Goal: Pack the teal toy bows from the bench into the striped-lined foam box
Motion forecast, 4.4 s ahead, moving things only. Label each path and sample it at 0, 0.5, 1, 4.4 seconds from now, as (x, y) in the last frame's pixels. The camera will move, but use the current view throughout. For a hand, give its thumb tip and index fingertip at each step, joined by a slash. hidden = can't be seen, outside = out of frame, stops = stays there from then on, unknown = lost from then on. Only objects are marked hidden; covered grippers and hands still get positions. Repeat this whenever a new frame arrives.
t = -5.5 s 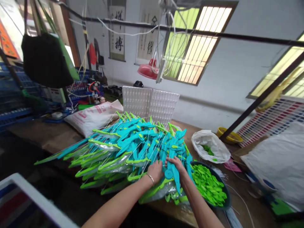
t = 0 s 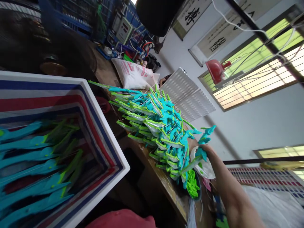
teal toy bow with green tips: (202, 149) (145, 155) (35, 168) hidden

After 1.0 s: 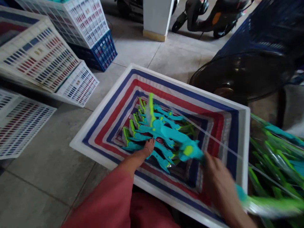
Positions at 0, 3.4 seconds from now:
left hand: (152, 149)/(156, 140) (153, 141)/(157, 135)
right hand: (199, 161)/(195, 150) (187, 143)/(191, 141)

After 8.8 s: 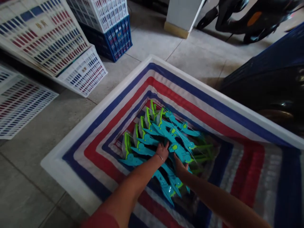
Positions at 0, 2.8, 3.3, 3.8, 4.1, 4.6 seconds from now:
left hand: (165, 151)/(166, 149) (161, 149)/(164, 147) (162, 148)/(168, 144) stops

